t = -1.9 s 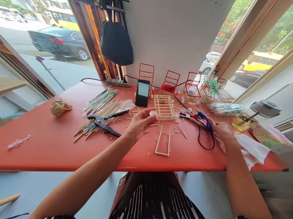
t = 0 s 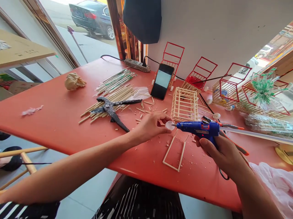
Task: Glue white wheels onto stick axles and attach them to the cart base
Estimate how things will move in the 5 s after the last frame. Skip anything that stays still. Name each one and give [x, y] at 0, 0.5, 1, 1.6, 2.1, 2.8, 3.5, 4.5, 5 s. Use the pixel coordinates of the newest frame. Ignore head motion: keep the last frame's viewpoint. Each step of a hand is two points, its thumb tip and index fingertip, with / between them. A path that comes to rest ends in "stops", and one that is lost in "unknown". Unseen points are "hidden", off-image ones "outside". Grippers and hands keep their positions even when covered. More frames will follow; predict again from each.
right hand: [199, 138]/[197, 143] [197, 138]/[203, 149] [196, 138]/[205, 150] [197, 138]/[208, 151] [197, 138]/[208, 151] [196, 138]/[209, 152] [196, 139]/[207, 151] [196, 139]/[208, 152] [197, 138]/[206, 150]

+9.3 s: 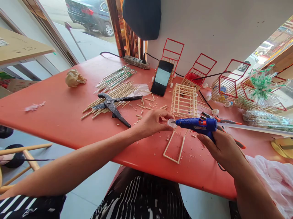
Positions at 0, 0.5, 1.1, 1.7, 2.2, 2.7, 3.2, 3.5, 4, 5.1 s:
blue hot glue gun: [200, 126] [200, 127] [199, 126] [200, 126] [201, 125] [200, 125] [200, 125] [205, 121] [205, 119] [265, 131]
right hand: [196, 133]/[205, 143] [196, 134]/[206, 144] [195, 134]/[208, 145] [196, 134]/[207, 144] [199, 133]/[208, 144] [199, 132]/[207, 144] [199, 133]/[208, 144] [206, 126]/[206, 140] [209, 120]/[202, 134] [267, 132]/[254, 128]

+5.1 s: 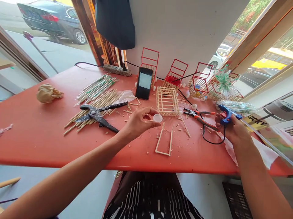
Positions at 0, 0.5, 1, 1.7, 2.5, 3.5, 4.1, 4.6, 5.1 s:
white plastic cap wheel: [157, 118] [157, 118] [158, 119] [158, 118] [159, 119] [166, 129] stops
blue hot glue gun: [228, 114] [225, 120] [220, 120] [212, 120] stops
wooden stick axle with white wheel: [185, 127] [185, 127] [185, 127] [185, 127] [183, 121] [184, 114] [179, 118] stops
left hand: [161, 123]/[159, 116] [162, 123]/[158, 116] [162, 124]/[158, 116] [163, 124]/[159, 116] [162, 124]/[159, 117] [168, 136]/[166, 126] stops
right hand: [231, 115]/[222, 113] [225, 117]/[227, 119] unknown

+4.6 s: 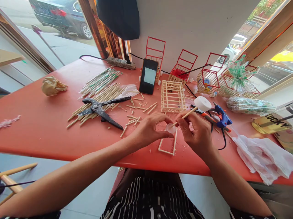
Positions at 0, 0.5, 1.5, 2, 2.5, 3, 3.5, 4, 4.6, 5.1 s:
white plastic cap wheel: [171, 128] [171, 128] [171, 128] [171, 127] [171, 126] [171, 126] [171, 126] [170, 122] stops
wooden stick axle with white wheel: [186, 115] [187, 115] [185, 115] [184, 115] [184, 114] [183, 114] [182, 114] [182, 111] [181, 109] [182, 109]
left hand: [173, 135]/[172, 125] [173, 134]/[171, 126] [172, 134]/[172, 125] [172, 133]/[172, 124] [173, 132]/[172, 125] [173, 132]/[172, 124] [173, 132]/[173, 124] [173, 128]/[172, 121] stops
right hand: [178, 119]/[178, 123] [179, 118]/[177, 123] [177, 119]/[175, 123] [175, 120]/[175, 123] [174, 119]/[174, 123] [173, 119]/[175, 123] [172, 119]/[175, 124] [172, 116]/[174, 121] stops

